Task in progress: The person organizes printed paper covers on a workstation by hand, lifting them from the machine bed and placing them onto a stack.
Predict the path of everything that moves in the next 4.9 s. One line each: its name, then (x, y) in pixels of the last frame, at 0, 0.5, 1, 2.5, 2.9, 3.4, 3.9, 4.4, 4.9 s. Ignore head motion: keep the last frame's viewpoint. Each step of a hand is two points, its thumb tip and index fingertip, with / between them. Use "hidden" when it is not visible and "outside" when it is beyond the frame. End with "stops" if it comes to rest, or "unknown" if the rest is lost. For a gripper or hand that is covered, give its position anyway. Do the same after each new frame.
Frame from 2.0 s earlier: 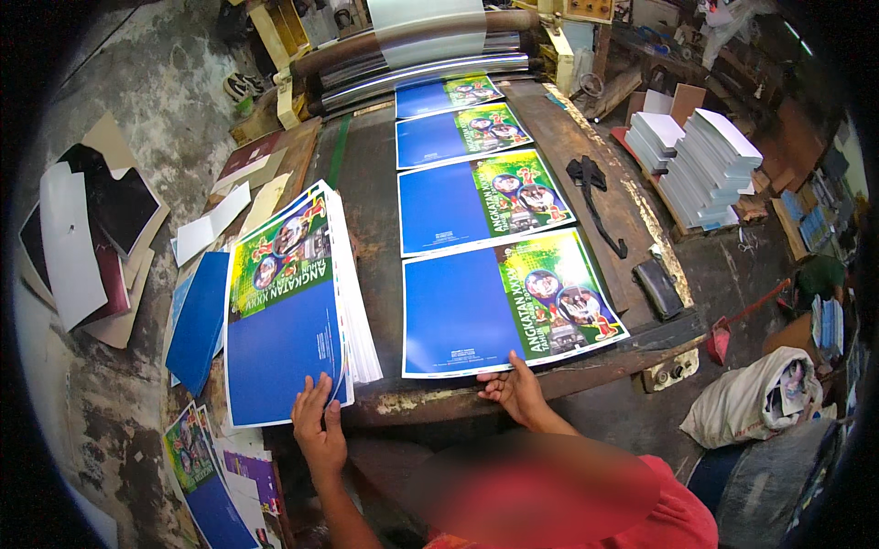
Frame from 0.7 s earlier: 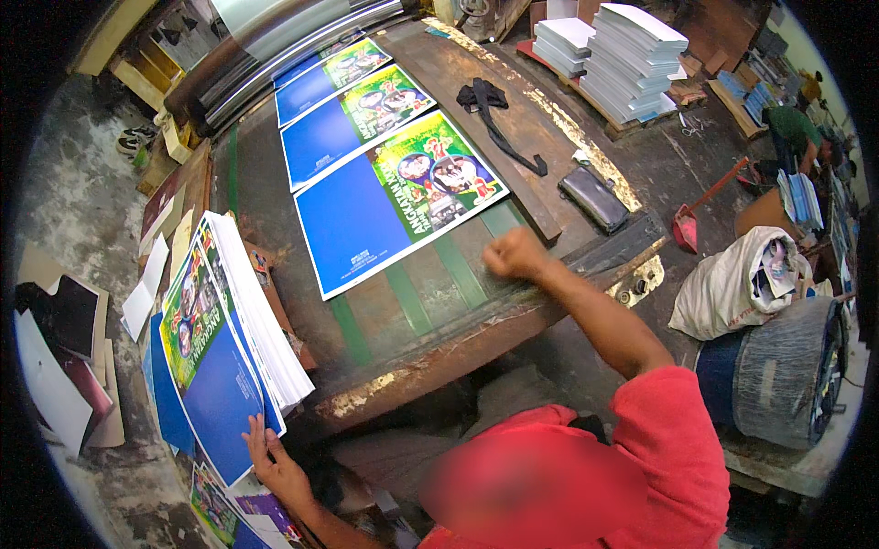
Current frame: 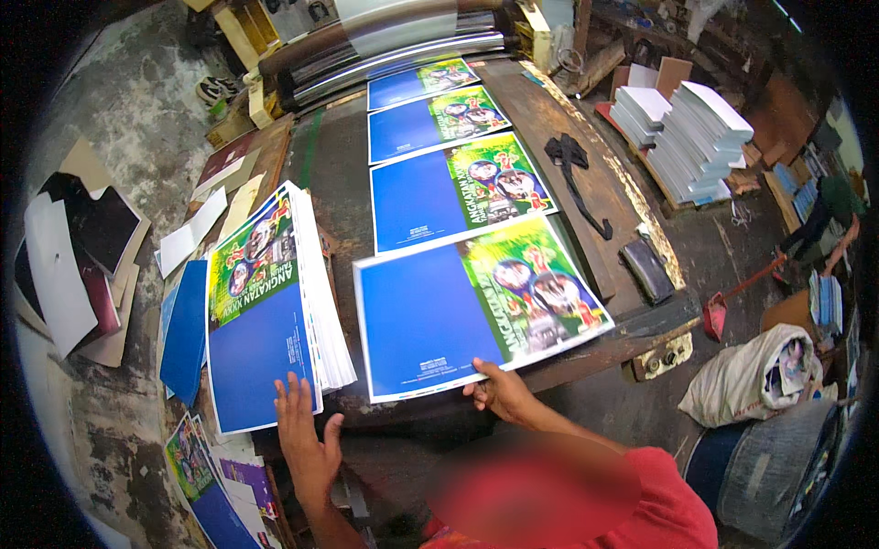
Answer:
blue and green printed cover: (481, 305) (483, 263) (405, 110) stops
blue and green printed cover: (258, 313) (252, 298) (405, 313) (418, 214) stops
blue and green printed cover: hidden hidden (252, 313) (325, 308) (460, 332) (484, 344) (481, 306) (462, 232) (462, 232)
blue and green printed cover: hidden hidden hidden (226, 318) (226, 318) (251, 317) (253, 317) (418, 325) (499, 368)
left hand: (338, 418)/(310, 385) (252, 416)/(265, 404) (386, 454)/(378, 433) (368, 444)/(363, 429) (354, 420)/(314, 389) (316, 397)/(304, 384) (318, 401)/(307, 387) (403, 459)/(394, 435) (332, 391)/(305, 368)
right hand: (474, 358)/(466, 367) (483, 323)/(463, 338) (482, 358)/(468, 372) (507, 326)/(487, 330) (502, 378)/(492, 387) (512, 400)/(496, 410) (511, 367)/(494, 372) (509, 369)/(494, 363) (514, 424)/(501, 433)

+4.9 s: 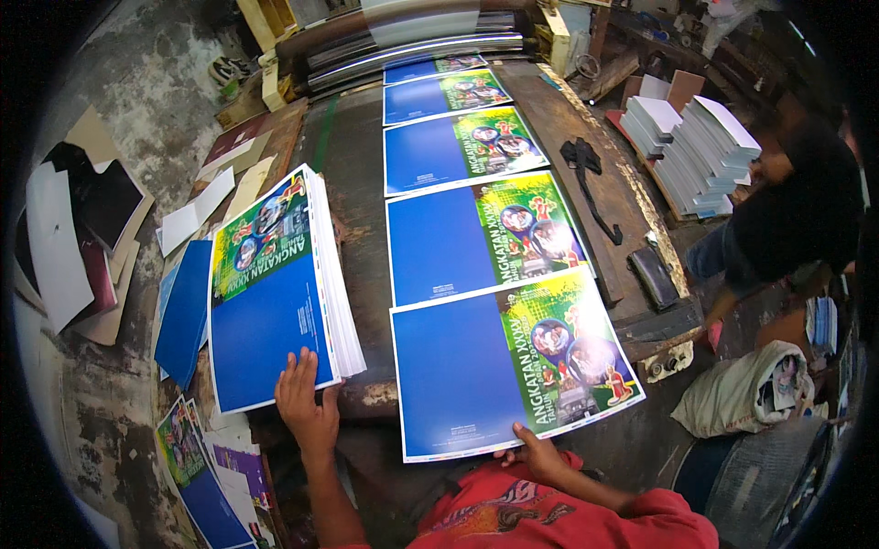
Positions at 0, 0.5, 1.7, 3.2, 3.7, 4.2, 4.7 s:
blue and green printed cover: (511, 364) (508, 340) (423, 93) stops
blue and green printed cover: (268, 295) (267, 295) (471, 337) (414, 147) stops
blue and green printed cover: hidden hidden (268, 296) (318, 279) (510, 338) (526, 356) (516, 317)
blue and green printed cover: hidden hidden hidden (318, 267) (318, 267) (303, 285) (297, 277)
left hand: (337, 380)/(311, 355) (324, 385)/(306, 369) (382, 433)/(376, 406) (321, 414)/(313, 404) (354, 406)/(318, 373) (297, 384)/(303, 373) (298, 388)/(296, 379)
right hand: (519, 422)/(504, 430) (522, 396)/(500, 406) (507, 384)/(498, 382) (517, 378)/(510, 360) (506, 397)/(495, 410) (516, 423)/(494, 433) (520, 399)/(502, 398)

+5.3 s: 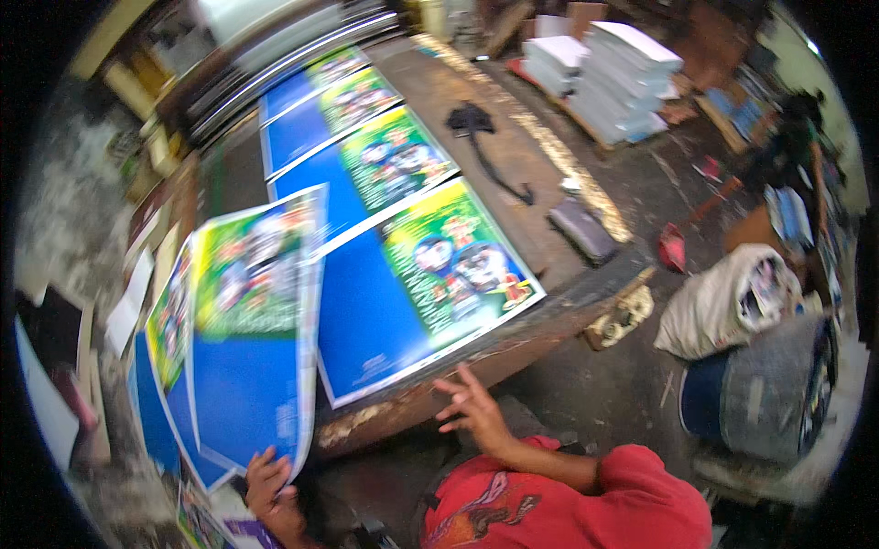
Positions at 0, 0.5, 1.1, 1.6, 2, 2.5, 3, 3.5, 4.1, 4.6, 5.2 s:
blue and green printed cover: (254, 329) (430, 366) (417, 352) (396, 320) (327, 347) (327, 347) (351, 243) (308, 187) stops
blue and green printed cover: (173, 364) (173, 364) (173, 364) (176, 417) (154, 408) (173, 385) (177, 383) (265, 358) (364, 317) (345, 274) (252, 382)
blue and green printed cover: hidden hidden hidden hidden hidden hidden hidden (189, 388) (195, 387) (184, 387) (352, 337)
left hand: (291, 485)/(286, 466) (302, 453)/(259, 432) (274, 434)/(246, 419) (228, 423)/(248, 438) (215, 447)/(230, 432) (243, 428)/(253, 431) (264, 456)/(258, 445) (321, 463)/(299, 440) (276, 452)/(265, 439) (218, 468)/(230, 453) (283, 475)/(255, 454)
right hand: (458, 396)/(458, 367) (468, 417)/(466, 426) (485, 393)/(470, 409) (499, 358)/(490, 351) (241, 276)/(244, 272) (175, 303)/(168, 265) (407, 265)/(398, 245) (386, 345)/(383, 363) (432, 335)/(418, 353) (421, 295)/(406, 308) (372, 380)/(374, 396)

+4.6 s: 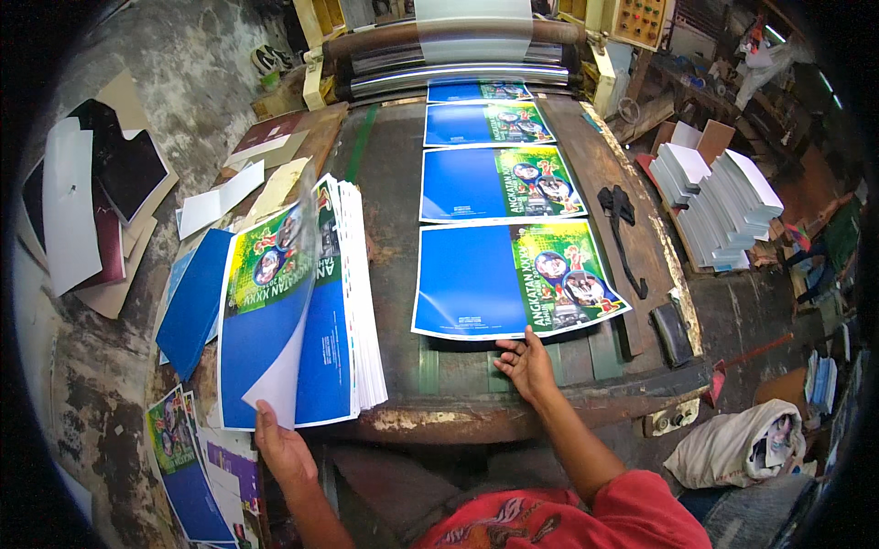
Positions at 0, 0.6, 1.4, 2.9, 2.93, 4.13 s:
blue and green printed cover: (515, 279) (537, 326) stops
blue and green printed cover: (271, 305) (475, 339) (510, 376) (490, 168) stops
blue and green printed cover: hidden hidden (275, 401) (526, 404) (525, 401) (510, 228)
blue and green printed cover: hidden hidden hidden (290, 405) (290, 405) (525, 426)
left hand: (263, 401)/(283, 392) (340, 439)/(321, 407) (320, 475)/(320, 461) (353, 488)/(345, 471) (349, 487)/(344, 471) (377, 481)/(355, 463)
right hand: (532, 328)/(511, 334) (473, 384)/(461, 400) (528, 410)/(506, 421) (530, 444)/(507, 456) (531, 440)/(507, 452) (527, 478)/(516, 481)

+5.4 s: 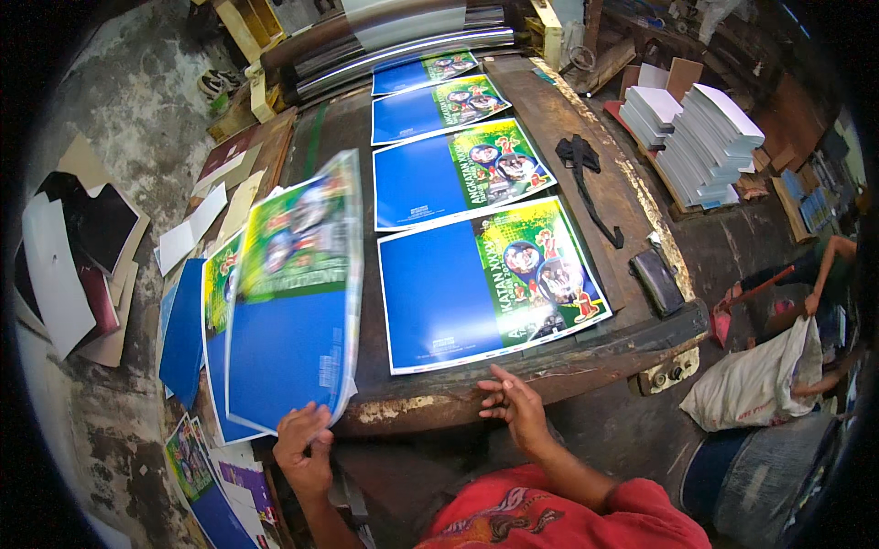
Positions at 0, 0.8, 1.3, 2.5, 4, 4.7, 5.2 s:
blue and green printed cover: (490, 281) (474, 230) (435, 133) stops
blue and green printed cover: (295, 295) (516, 367) (511, 328) (398, 221) stops
blue and green printed cover: (217, 323) (217, 323) (217, 323) (230, 333) (529, 315) (406, 299) (406, 299)
blue and green printed cover: hidden hidden hidden hidden (274, 330) (419, 391) (491, 416)
left hand: (327, 434)/(322, 418) (403, 258)/(378, 274) (408, 220)/(369, 223) (260, 410)/(270, 394) (312, 432)/(308, 420) (395, 493)/(392, 477) (362, 464)/(351, 445)
right hand: (508, 381)/(498, 364) (516, 436)/(502, 440) (517, 397)/(494, 406) (480, 376)/(450, 357) (475, 355)/(464, 365) (488, 407)/(470, 404) (518, 445)/(506, 450)

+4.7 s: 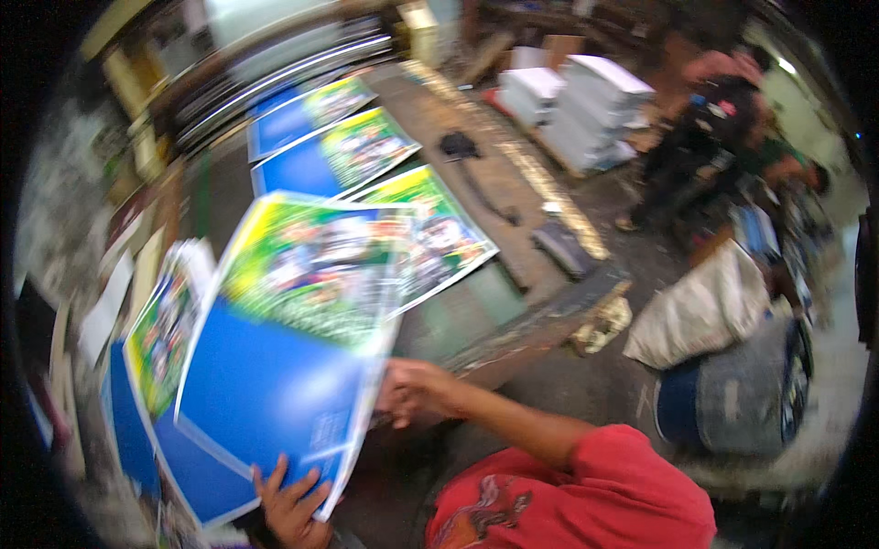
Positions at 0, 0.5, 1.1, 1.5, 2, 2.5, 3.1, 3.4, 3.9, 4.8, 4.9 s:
blue and green printed cover: (295, 343) (390, 363) (361, 306) (351, 272) (262, 216) stops
blue and green printed cover: (165, 391) (165, 391) (165, 391) (161, 384) (321, 352) (411, 348) (356, 253) stops
blue and green printed cover: hidden hidden hidden hidden (173, 392) (178, 390) (269, 356) (395, 359) (452, 381) (423, 315) (423, 315)
blue and green printed cover: hidden hidden hidden hidden hidden hidden (160, 395) (160, 395) (185, 394) (238, 361) (275, 360)
left hand: (323, 501)/(312, 480) (274, 470)/(259, 452) (266, 469)/(250, 455) (254, 476)/(247, 461) (341, 487)/(323, 460) (275, 469)/(259, 457) (340, 495)/(320, 480) (344, 485)/(302, 455) (279, 468)/(266, 455) (341, 488)/(328, 475) (367, 495)/(354, 481)
right hand: (394, 370)/(377, 377) (452, 417)/(441, 429) (434, 350)/(413, 369) (412, 317)/(394, 330) (412, 381)/(403, 393) (450, 404)/(434, 424) (451, 357)/(430, 362) (457, 388)/(446, 395) (489, 433)/(475, 447) (485, 385)/(469, 371) (485, 386)/(458, 374)

